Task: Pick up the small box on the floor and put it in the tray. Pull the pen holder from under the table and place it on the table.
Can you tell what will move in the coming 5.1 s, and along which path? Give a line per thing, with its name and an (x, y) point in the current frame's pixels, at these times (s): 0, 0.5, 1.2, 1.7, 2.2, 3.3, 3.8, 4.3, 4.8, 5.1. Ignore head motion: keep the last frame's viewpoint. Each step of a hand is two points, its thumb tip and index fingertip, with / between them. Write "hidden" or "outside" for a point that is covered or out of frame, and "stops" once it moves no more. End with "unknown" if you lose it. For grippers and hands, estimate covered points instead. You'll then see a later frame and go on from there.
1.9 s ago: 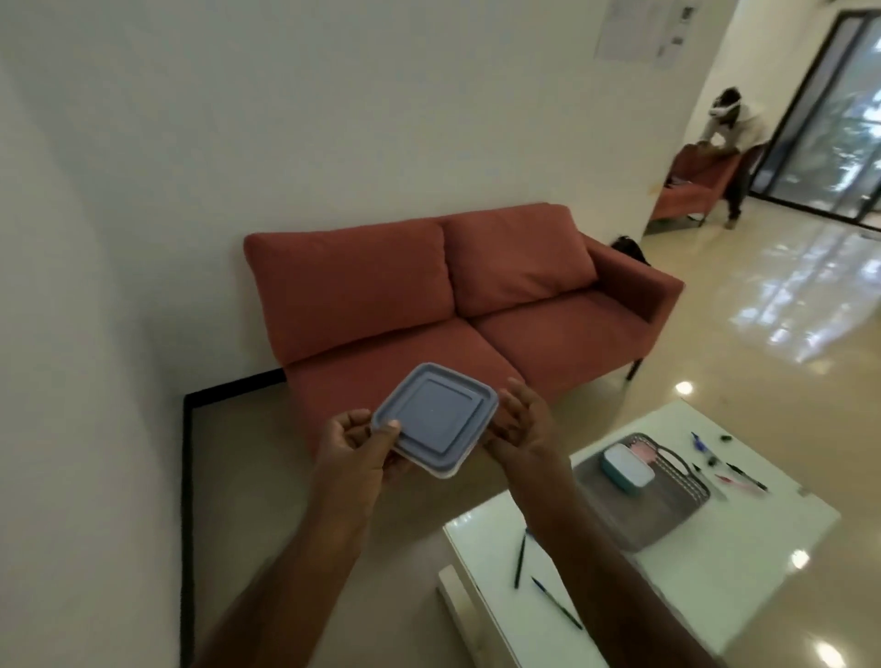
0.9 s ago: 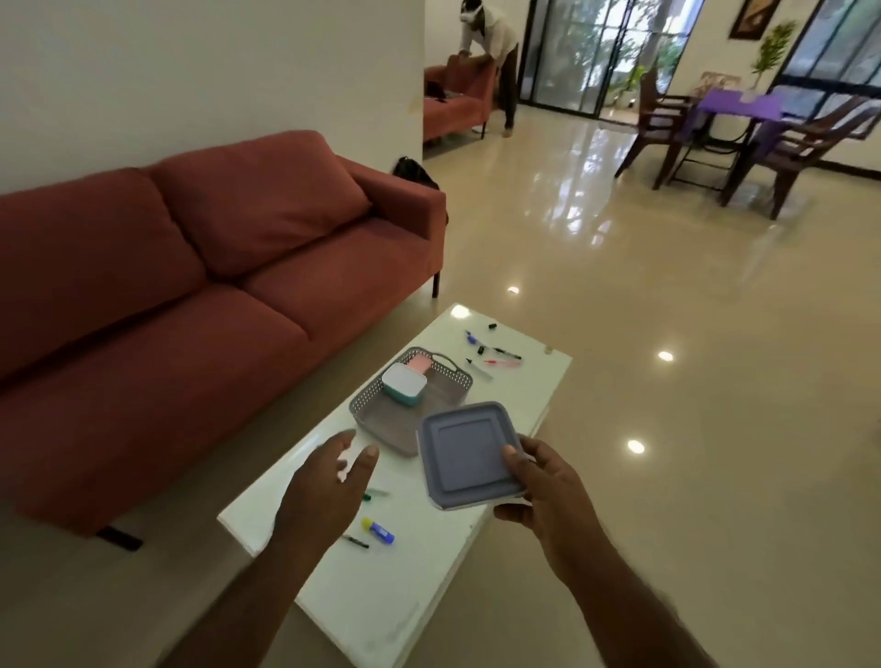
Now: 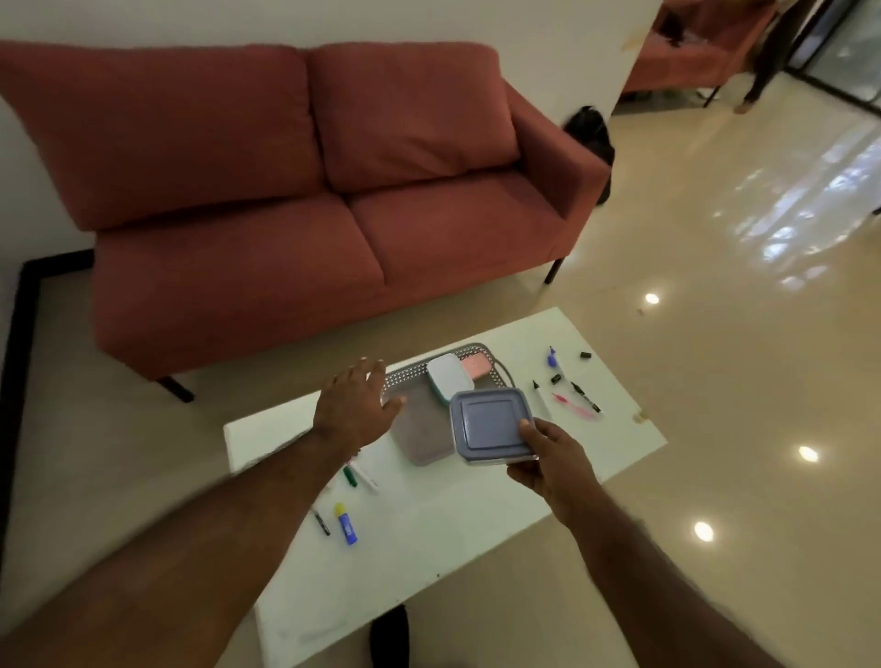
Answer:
square box with blue-grey lid: (491, 424) (447, 388) (407, 396) stops
white marker with blue tip: (363, 475) (363, 475) (363, 475) (363, 475) (363, 475) (363, 475) (349, 458) (349, 448) (369, 442) (382, 439)
left hand: (402, 397)/(378, 363) (391, 394)/(360, 374) (387, 405)/(359, 389) (389, 416)/(362, 399) (389, 422)/(363, 404) (336, 487)/(303, 473) (342, 483)/(310, 470) (344, 480)/(316, 468) (348, 462)/(335, 442) (363, 455)/(358, 447)
right hand: (520, 424)/(515, 425) (464, 385)/(463, 388) (421, 397)/(420, 394) (416, 412)/(418, 407) (450, 399)/(462, 405) (350, 474)/(346, 453) (356, 472)/(357, 455) (348, 455)/(351, 444) (352, 450)/(350, 454) (367, 448)/(366, 454)

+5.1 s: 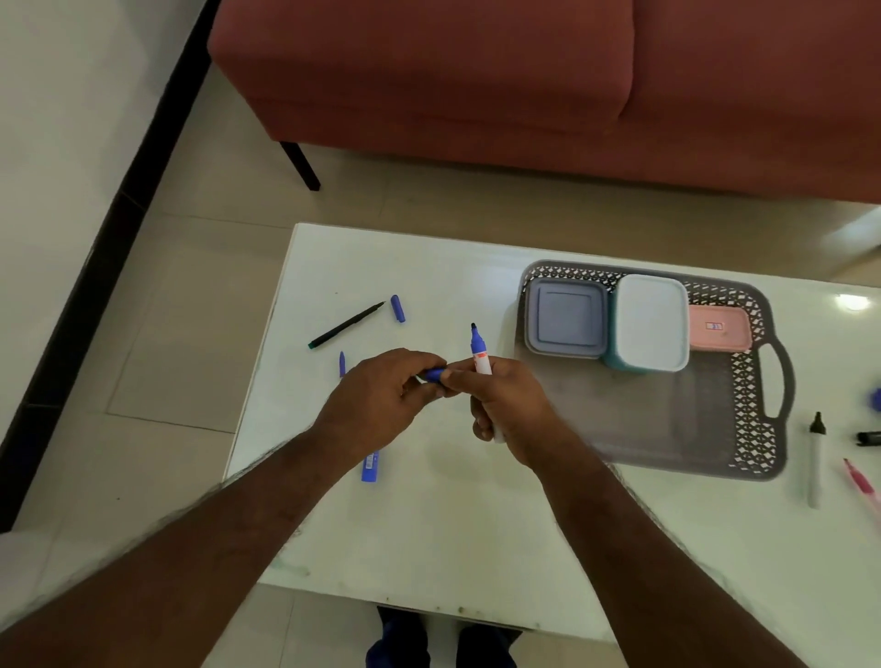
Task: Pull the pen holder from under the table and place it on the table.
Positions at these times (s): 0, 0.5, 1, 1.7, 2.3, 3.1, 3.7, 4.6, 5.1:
white marker with blue tip: (485, 372) (460, 370) (444, 379) (438, 394) stops
blue marker cap: (432, 375) (411, 370) (414, 339) stops
pink-brown compartment pen holder: hidden hidden hidden hidden hidden hidden hidden (810, 667) outside
left hand: (438, 380)/(439, 358) (411, 374)/(410, 349) (402, 338)/(411, 323) (409, 330)/(401, 301) (634, 423)/(611, 355) outside outside/(852, 625) outside/(867, 633) outside
right hand: (449, 373)/(444, 380) (451, 358)/(453, 366) (427, 380)/(453, 371) (422, 373)/(455, 355) (726, 472)/(771, 435) outside (804, 611)/(792, 612) outside outside

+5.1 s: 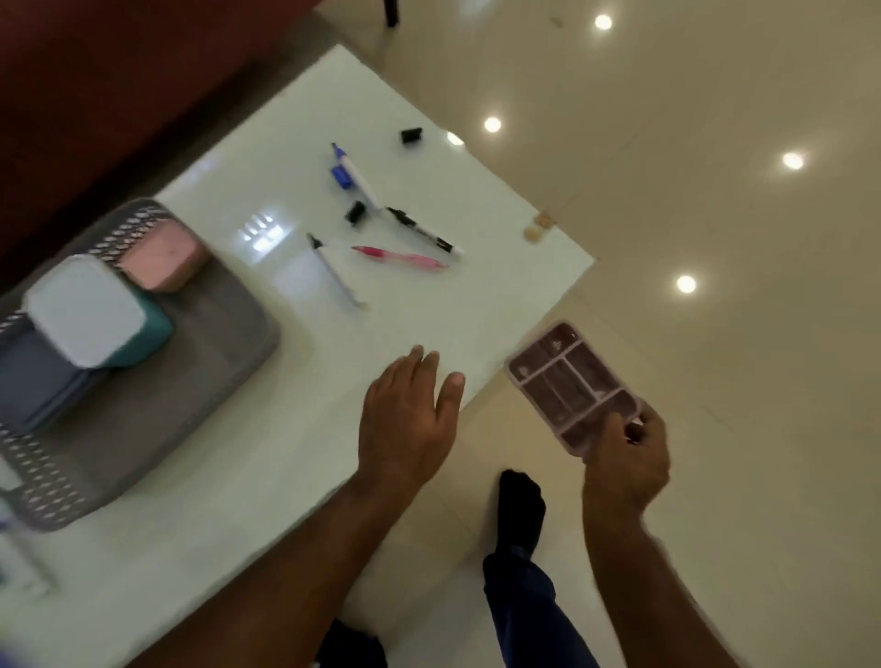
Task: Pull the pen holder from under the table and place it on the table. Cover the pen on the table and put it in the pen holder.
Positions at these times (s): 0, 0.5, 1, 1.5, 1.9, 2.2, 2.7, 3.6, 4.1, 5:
white marker with blue tip: (22, 544) (22, 544) (22, 544) (22, 544) (22, 544) (22, 544) (22, 544) (1, 527) outside outside
pink-brown compartment pen holder: (573, 390) (417, 366) (170, 475) (183, 520) (143, 547) (114, 574) (99, 590) stops
left hand: (455, 377)/(435, 355) (286, 413)/(292, 369) (94, 536)/(111, 503) (136, 582)/(150, 564) (111, 608)/(115, 596) (80, 633)/(81, 621) outside/(6, 659) outside outside outside
right hand: (616, 415)/(629, 399) (481, 348)/(463, 325) (217, 403)/(222, 393) (210, 470)/(216, 453) (157, 502)/(175, 480) (136, 536)/(146, 510) (50, 550)/(95, 503) outside outside outside

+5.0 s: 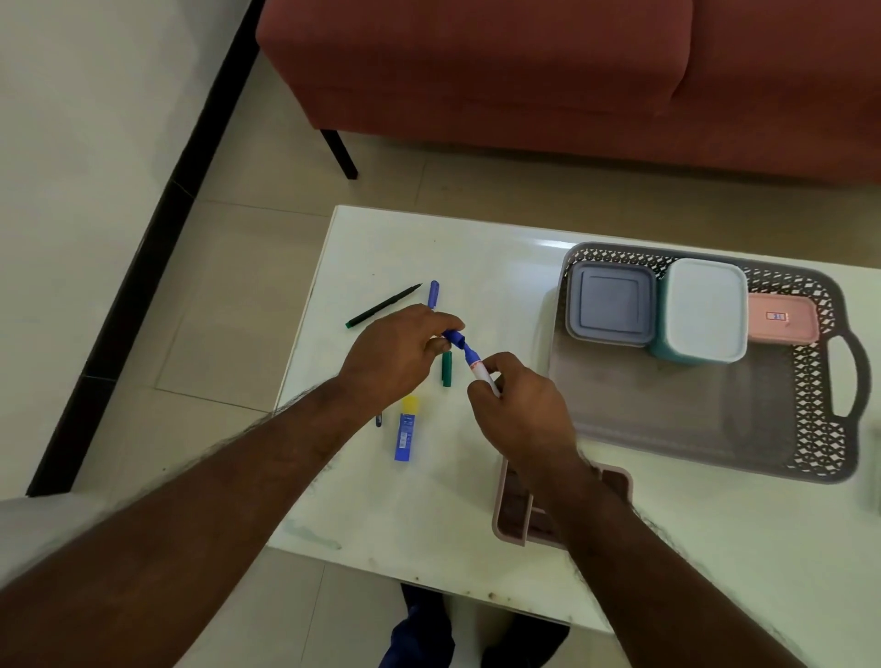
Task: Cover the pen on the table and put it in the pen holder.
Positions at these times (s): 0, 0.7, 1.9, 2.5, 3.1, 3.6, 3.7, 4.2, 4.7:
white marker with blue tip: (483, 377) (492, 382) (538, 457) (521, 466) (516, 461) stops
blue marker cap: (454, 337) (474, 358) (562, 438) (526, 456) (514, 452) stops
green pen cap: (446, 369) (446, 369) (446, 369) (446, 369) (446, 369) (446, 369) (446, 369) (452, 364) (449, 322)
left hand: (448, 338)/(457, 317) (462, 352)/(473, 324) (493, 494)/(493, 421) (494, 496)/(492, 422) (427, 431)/(411, 392) (409, 413)/(386, 403) (402, 403)/(381, 398) (378, 323)/(360, 315) (389, 299)/(378, 295)
right hand: (480, 372)/(484, 362) (481, 367)/(489, 364) (537, 458)/(545, 440) (519, 462)/(526, 442) (487, 381)/(490, 357) (429, 358)/(453, 342) (428, 369)/(452, 350) (445, 360)/(454, 360) (442, 312)/(450, 309)

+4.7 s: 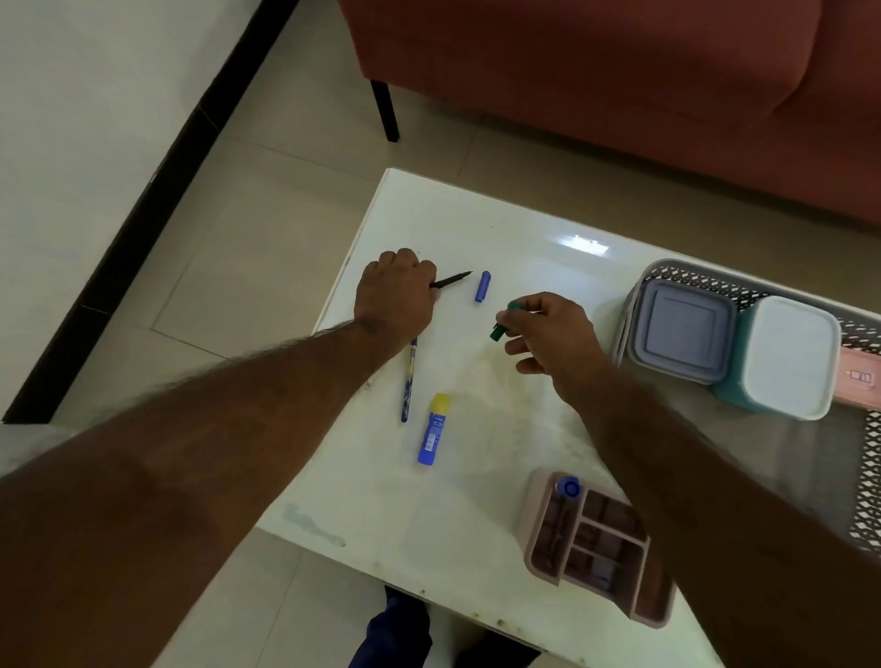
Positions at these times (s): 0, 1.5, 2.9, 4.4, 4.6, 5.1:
thin black pen with green end: (440, 282) (489, 350) (694, 451) (592, 502) stops
green pen cap: (504, 322) (561, 323) (765, 431) (605, 493) stops
blue ballpoint pen: (409, 379) (409, 379) (409, 379) (409, 379) (409, 379) (414, 356)
left hand: (436, 284)/(422, 277) (485, 355)/(469, 356) (611, 417)/(580, 359) (467, 399)/(444, 345) (429, 382)/(401, 349) (422, 354)/(402, 356)
right hand: (501, 311)/(508, 308) (577, 318)/(569, 311) (777, 423)/(783, 406) (563, 376)/(569, 334) (488, 354)/(496, 311) (470, 328)/(476, 281)

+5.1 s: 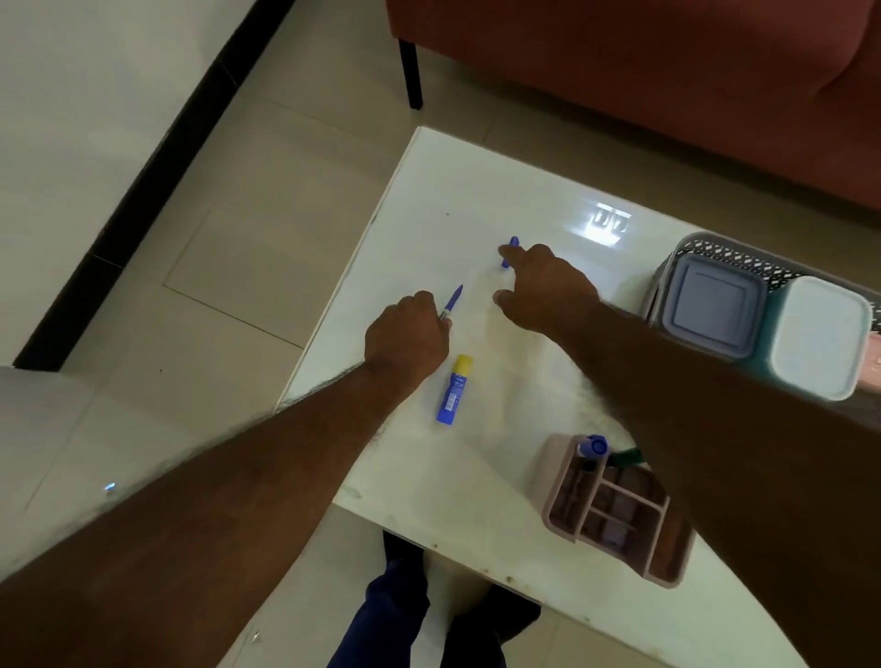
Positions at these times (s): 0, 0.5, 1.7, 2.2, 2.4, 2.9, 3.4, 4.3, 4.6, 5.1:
blue ballpoint pen: (446, 311) (430, 305) (589, 328) (606, 327) (639, 331) (835, 461) (699, 492) hidden hidden (713, 517)
slim blue pen cap: (511, 251) hidden (622, 260) (607, 297) (643, 297) (831, 411) (673, 469) hidden hidden (722, 506)
blue glue stick with yellow cap: (454, 390) (454, 390) hidden hidden hidden hidden hidden (459, 387) (499, 351) (710, 424)
left hand: (448, 316)/(426, 317) (430, 316)/(411, 329) (556, 332)/(532, 331) (567, 320)/(552, 321) (607, 323)/(585, 322) (591, 369)/(569, 306) (548, 398)/(535, 340) (467, 407)/(437, 400) (501, 378)/(480, 367) (621, 413)/(590, 362)
right hand: (498, 291)/(506, 246) (515, 275)/(513, 266) (632, 254)/(628, 242) (620, 286)/(614, 274) (651, 290)/(647, 276) (836, 408)/(847, 377) (667, 472)/(661, 441) (563, 339)/(567, 319) (537, 341)/(558, 305) (724, 418)/(740, 388)

